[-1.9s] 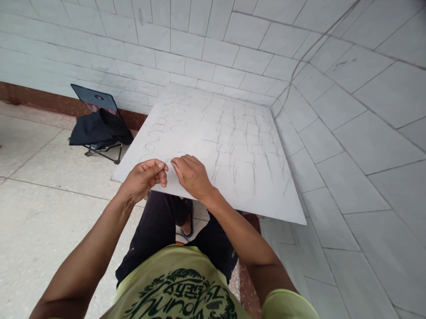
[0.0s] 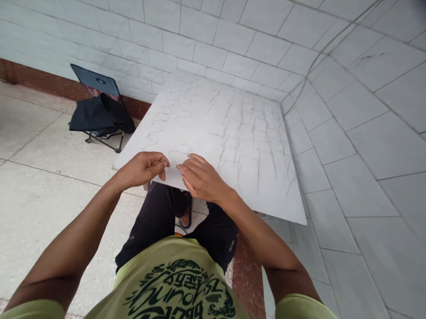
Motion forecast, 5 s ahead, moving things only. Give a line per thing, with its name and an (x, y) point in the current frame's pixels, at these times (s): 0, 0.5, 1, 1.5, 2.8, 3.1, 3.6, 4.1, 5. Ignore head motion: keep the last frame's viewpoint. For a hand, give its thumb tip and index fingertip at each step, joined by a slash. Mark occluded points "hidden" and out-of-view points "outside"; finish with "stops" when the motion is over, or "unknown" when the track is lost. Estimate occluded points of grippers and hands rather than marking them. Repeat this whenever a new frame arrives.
thin bent metal wire: (172, 168) (168, 170) (164, 167) (171, 169) (172, 168) (173, 169) (175, 170) (180, 175) (187, 174)
left hand: (167, 168)/(169, 170) (156, 163)/(154, 171) (148, 158)/(149, 166) (163, 168)/(161, 174) (167, 169)/(166, 173) (170, 170)/(167, 174) (168, 161)/(166, 166) (172, 165)/(174, 168) (180, 172)/(181, 174)
right hand: (183, 177)/(173, 171) (187, 176)/(182, 181) (181, 183)/(175, 182) (173, 181)/(178, 175) (174, 175)/(172, 173) (174, 174)/(173, 175) (191, 176)/(179, 184) (186, 190)/(175, 189) (189, 179)/(191, 196)

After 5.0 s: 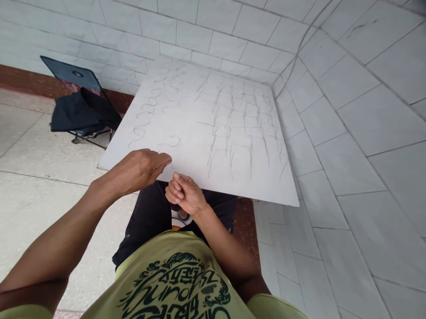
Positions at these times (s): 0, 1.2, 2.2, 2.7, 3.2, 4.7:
thin bent metal wire: (174, 168) (172, 170) (184, 150) (189, 153) (183, 159) (185, 145)
left hand: (166, 166)/(168, 169) (164, 163)/(167, 165) (154, 140)/(163, 149) (175, 160)/(170, 142) (160, 139)/(169, 143) (169, 125)/(176, 129)
right hand: (175, 173)/(180, 190) (176, 186)/(173, 187) (187, 178)/(187, 183) (191, 174)/(187, 178) (187, 181)/(183, 184) (190, 166)/(191, 170)

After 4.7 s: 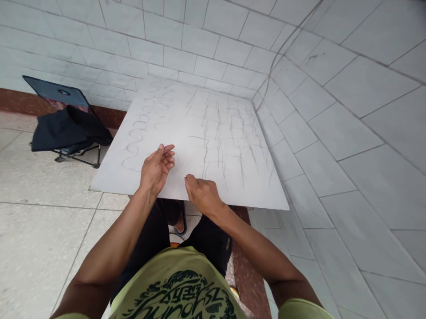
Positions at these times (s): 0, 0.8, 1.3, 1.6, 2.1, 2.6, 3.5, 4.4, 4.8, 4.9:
thin bent metal wire: (182, 162) (184, 156) (185, 137) (190, 122) (184, 110) (186, 115) (191, 125) stops
thin bent metal wire: (165, 158) (165, 158) (165, 158) (165, 158) (165, 158) (165, 158) (164, 162) (175, 172) (177, 179) (176, 180)
left hand: (166, 144)/(172, 147) (170, 141)/(177, 142) (160, 155)/(164, 153) (163, 173)/(163, 166) (166, 176)/(167, 171) (165, 177)/(167, 174) (156, 175)/(157, 171) (163, 171)/(165, 173) (169, 171)/(171, 179) (170, 173)/(170, 182)
right hand: (187, 181)/(188, 185) (186, 176)/(186, 178) (199, 168)/(193, 166) (202, 146)/(194, 144) (190, 130)/(188, 124) (184, 127)/(185, 129) (172, 154)/(173, 152) (183, 165)/(181, 161) (177, 175)/(176, 179) (177, 176)/(176, 180)

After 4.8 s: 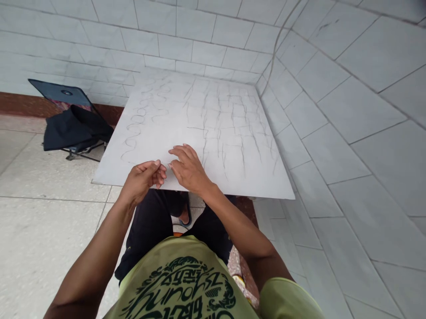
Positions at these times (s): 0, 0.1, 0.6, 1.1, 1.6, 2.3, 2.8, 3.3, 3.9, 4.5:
thin bent metal wire: (170, 169) (169, 171) (170, 175) (169, 173) (171, 178) (163, 180) (168, 181) (162, 180) (157, 178) (157, 180)
left hand: (162, 162)/(165, 171) (162, 164)/(164, 173) (168, 174)/(168, 182) (168, 179)/(168, 189) (168, 185)/(169, 194) (163, 177)/(167, 180) (157, 179)/(162, 176) (149, 176)/(154, 173) (145, 172)/(148, 172) (152, 183)/(157, 181)
right hand: (171, 166)/(171, 170) (171, 167)/(171, 171) (173, 167)/(170, 169) (174, 166)/(171, 169) (174, 167)/(173, 169) (174, 178)/(168, 167) (179, 162)/(179, 168) (180, 176)/(173, 176) (178, 187)/(174, 188) (164, 187)/(162, 180)

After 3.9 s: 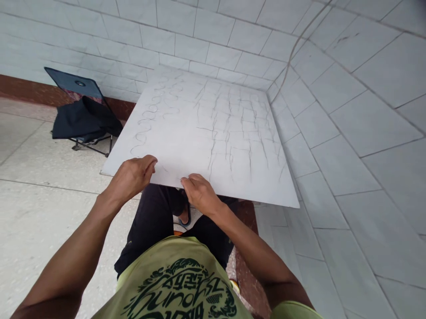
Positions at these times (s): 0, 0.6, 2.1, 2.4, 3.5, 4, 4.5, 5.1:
thin bent metal wire: (168, 173) (168, 175) (170, 170) (171, 170) (187, 164) (188, 164) (184, 166) (187, 138)
left hand: (156, 166)/(158, 166) (162, 177)/(166, 176) (160, 164)/(163, 165) (163, 165)/(166, 165) (189, 156)/(191, 156) (188, 147)/(190, 150) (184, 144)/(188, 147) (185, 139)/(189, 144)
right hand: (187, 184)/(181, 185) (173, 183)/(170, 176) (184, 194)/(177, 180) (181, 194)/(176, 181) (187, 186)/(179, 182) (189, 181)/(185, 185) (187, 188)/(182, 181) (195, 165)/(191, 169)

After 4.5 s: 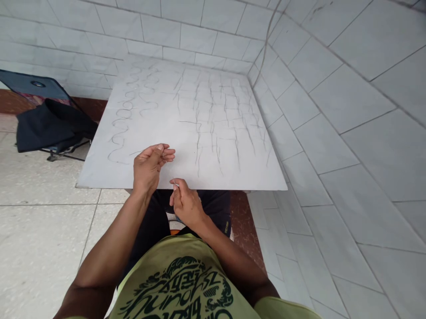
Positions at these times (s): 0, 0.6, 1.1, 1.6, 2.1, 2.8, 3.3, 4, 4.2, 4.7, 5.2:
thin bent metal wire: (167, 168) (166, 137) (165, 130) (164, 125) hidden hidden hidden hidden hidden hidden hidden
thin bent metal wire: (148, 107) (148, 107) (148, 107) (148, 107) (146, 107) (152, 152) (161, 178) (153, 187) (153, 188) (160, 187) (162, 184)
left hand: (163, 144)/(168, 147) (164, 139)/(171, 143) (164, 166)/(162, 158) (162, 165)/(162, 159) (163, 166)/(163, 160) (145, 172)/(142, 166) (153, 195)/(156, 202) (152, 196)/(153, 188) (151, 197)/(153, 187) (158, 202)/(161, 190) (156, 204)/(152, 185)
right hand: (174, 190)/(169, 183) (179, 165)/(176, 169) unknown

